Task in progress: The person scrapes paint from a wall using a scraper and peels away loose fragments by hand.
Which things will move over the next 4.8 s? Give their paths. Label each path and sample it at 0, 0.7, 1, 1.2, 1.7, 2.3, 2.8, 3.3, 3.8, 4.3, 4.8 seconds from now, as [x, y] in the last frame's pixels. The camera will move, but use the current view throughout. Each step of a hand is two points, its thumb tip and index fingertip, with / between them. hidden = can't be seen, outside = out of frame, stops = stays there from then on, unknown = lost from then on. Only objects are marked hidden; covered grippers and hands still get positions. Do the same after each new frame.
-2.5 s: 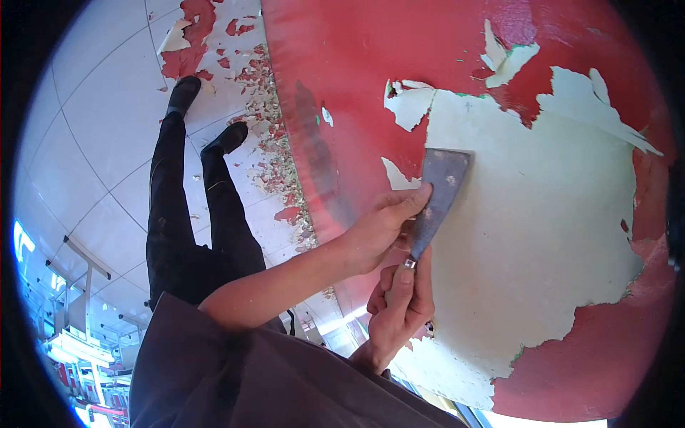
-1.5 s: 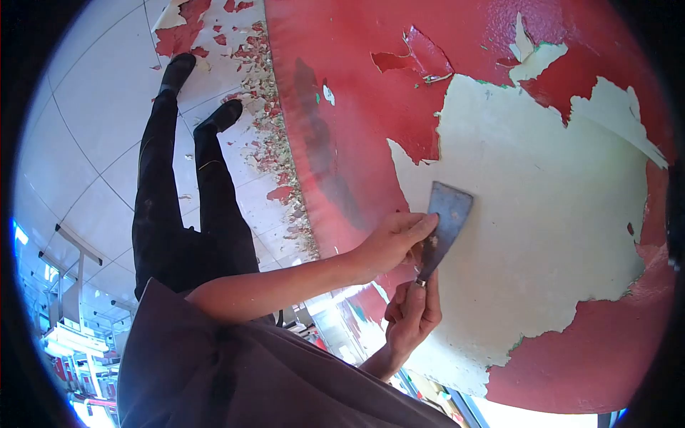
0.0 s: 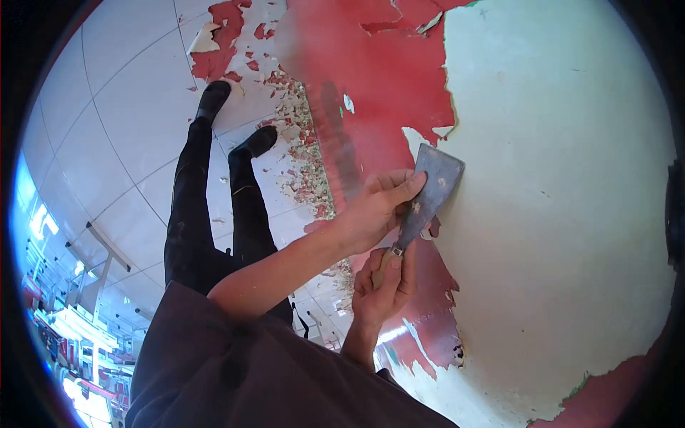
metal paint scraper with wooden handle: [421, 210] [427, 213] [419, 212] [422, 214] [377, 215] [342, 200] [310, 206] [405, 220] [427, 215] [423, 213] [418, 209]
left hand: [421, 175]/[433, 196] [425, 177]/[438, 202] [418, 164]/[433, 191] [423, 179]/[434, 203] [378, 162]/[382, 178] [317, 134]/[326, 132] [289, 167]/[302, 165] [413, 193]/[422, 204] [425, 186]/[429, 203] [424, 180]/[429, 198] [422, 174]/[423, 193]
right hand: [394, 258]/[407, 228] [396, 270]/[404, 241] [383, 264]/[399, 232] [387, 265]/[403, 236] [367, 251]/[358, 228] [335, 237]/[323, 221] [291, 250]/[286, 223] [367, 244]/[385, 220] [391, 254]/[395, 227] [379, 258]/[399, 232] [379, 245]/[394, 221]

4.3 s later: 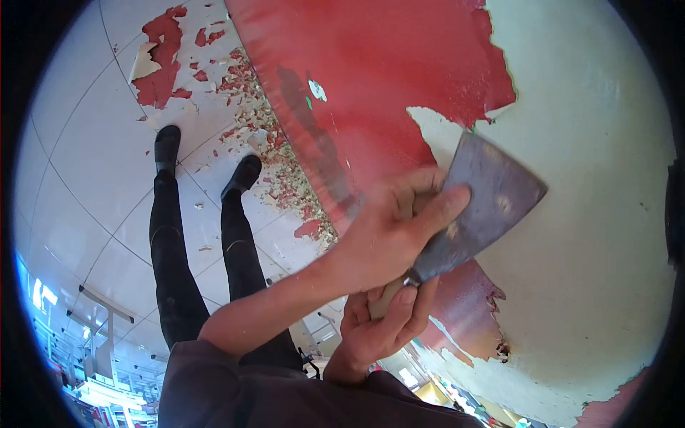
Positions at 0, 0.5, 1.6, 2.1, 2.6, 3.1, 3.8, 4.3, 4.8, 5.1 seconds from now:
metal paint scraper with wooden handle: [463, 228] [456, 223] [445, 220] [439, 195] [446, 169] [459, 178] [468, 175] [483, 165] [467, 182] [462, 191]
left hand: [465, 185]/[470, 206] [458, 176]/[458, 199] [441, 179]/[445, 221] [430, 149]/[439, 189] [440, 121]/[443, 167] [440, 135]/[451, 184] [449, 144]/[457, 194] [474, 116]/[484, 167] [454, 120]/[467, 177] [457, 134]/[464, 180]
right hand: [412, 296]/[428, 252] [411, 282]/[419, 240] [410, 284]/[418, 244] [392, 261]/[405, 221] [411, 236]/[409, 194] [439, 240]/[441, 202] [433, 274]/[443, 230] [448, 267]/[457, 214] [412, 281]/[423, 227] [416, 279]/[422, 224]

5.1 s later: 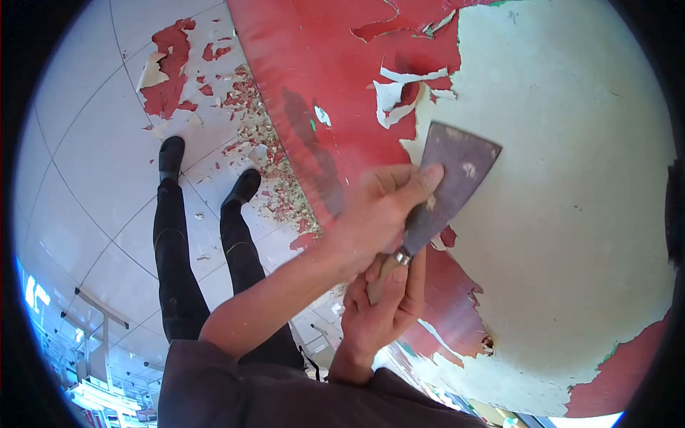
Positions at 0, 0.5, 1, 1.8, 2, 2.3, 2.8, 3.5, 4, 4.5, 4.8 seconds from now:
metal paint scraper with wooden handle: [438, 203] [431, 170] [432, 176] [429, 207] [439, 216] [432, 202] [428, 212] [417, 213] [415, 196] [416, 191] [416, 181]
left hand: [434, 163]/[440, 195] [429, 125]/[434, 169] [432, 139]/[437, 180] [434, 170]/[442, 209] [435, 185]/[448, 215] [422, 168]/[440, 197] [421, 176]/[441, 209] [412, 170]/[427, 205] [413, 164]/[424, 198] [415, 149]/[426, 183] [407, 146]/[419, 182]
right hand: [406, 266]/[409, 228] [398, 242]/[410, 202] [399, 247]/[412, 208] [399, 268]/[402, 234] [416, 278]/[426, 243] [417, 264]/[428, 233] [412, 273]/[420, 246] [394, 272]/[409, 242] [401, 261]/[412, 231] [399, 248]/[408, 218] [395, 244]/[405, 213]

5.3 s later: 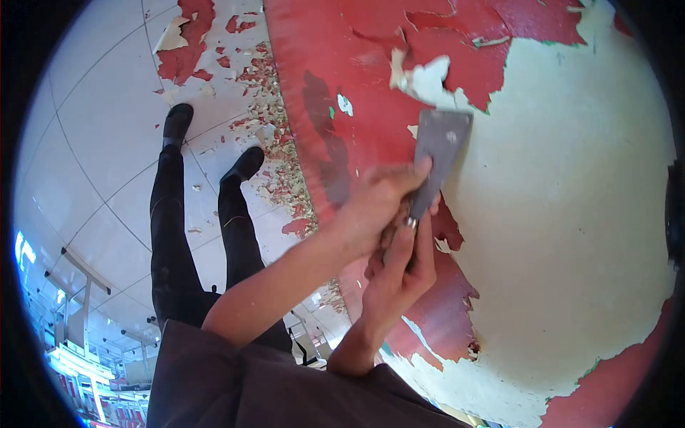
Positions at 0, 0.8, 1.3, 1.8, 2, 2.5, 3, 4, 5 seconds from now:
metal paint scraper with wooden handle: [430, 173] [416, 205] [436, 219] [431, 198] [427, 194] [407, 175] [358, 207] [301, 236] [247, 251]
left hand: [424, 159]/[429, 190] [400, 187]/[408, 191] [427, 201]/[440, 228] [425, 177]/[435, 203] [420, 171]/[431, 198] [399, 157]/[405, 179] [412, 146]/[397, 122] [422, 147]/[405, 139] [324, 129]/[323, 110]
right hand: [413, 227]/[419, 199] [394, 255]/[400, 231] [411, 273]/[424, 249] [411, 252]/[421, 229] [404, 246]/[416, 223] [381, 227]/[395, 201] [349, 245]/[355, 225] [296, 245]/[297, 230] [243, 271]/[254, 267]

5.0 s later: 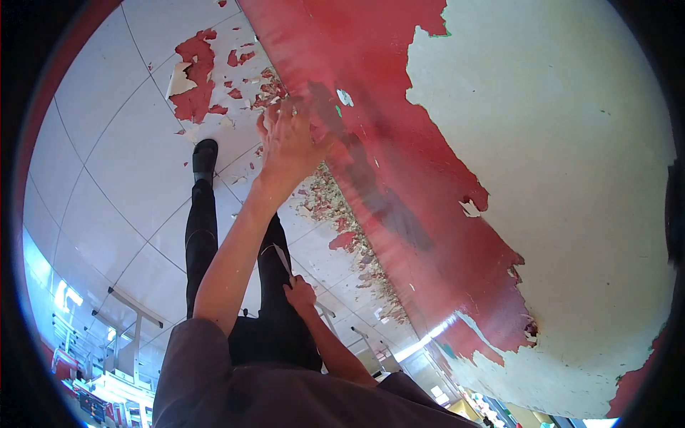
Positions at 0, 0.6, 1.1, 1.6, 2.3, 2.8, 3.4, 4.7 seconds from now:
metal paint scraper with wooden handle: [286, 264] [289, 264] [282, 266] [281, 257] [282, 254] [283, 252] [283, 250] [291, 250]
left hand: [319, 118]/[313, 100] [411, 116]/[410, 98] [411, 110]/[413, 103] [414, 119]/[418, 106] [411, 132]/[421, 116] [410, 134]/[424, 127] [415, 143]/[428, 139] [440, 173]/[448, 161]
right hand: [284, 285]/[295, 280] [288, 292]/[294, 283] [281, 293]/[287, 282] [283, 289]/[288, 280] [285, 286]/[291, 277] [285, 286]/[289, 274] [285, 284]/[289, 271] [285, 277]/[291, 266]

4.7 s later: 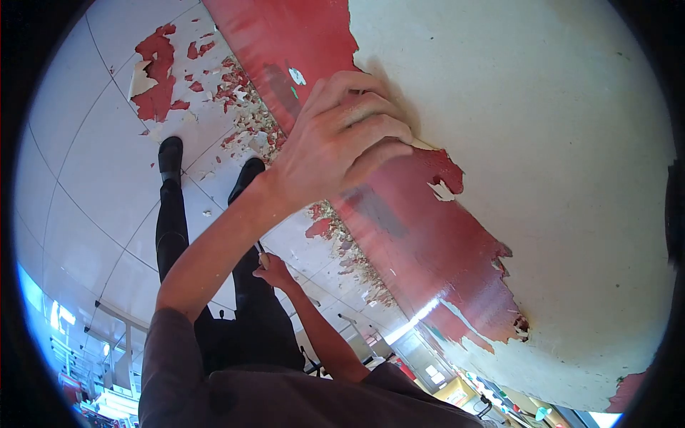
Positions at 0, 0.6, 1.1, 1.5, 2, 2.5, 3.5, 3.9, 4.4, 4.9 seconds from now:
metal paint scraper with wooden handle: [259, 245] hidden hidden hidden hidden hidden [258, 226] [251, 223] [250, 221] [243, 219]
left hand: [400, 150]/[408, 134] [415, 161]/[422, 151] [407, 161]/[419, 157] [390, 154]/[405, 145] [385, 188]/[400, 175] [351, 206]/[357, 189] [424, 199]/[429, 182] [433, 195]/[431, 184] [352, 281]/[365, 279] [375, 152]/[369, 146]
right hand: [255, 274]/[260, 262] [253, 269]/[258, 256] [255, 266]/[260, 253] [259, 267]/[265, 259] [259, 264]/[264, 256] [255, 260]/[261, 252] [263, 259]/[269, 251] [252, 257]/[260, 249] [251, 253]/[259, 246] [244, 243]/[250, 227]

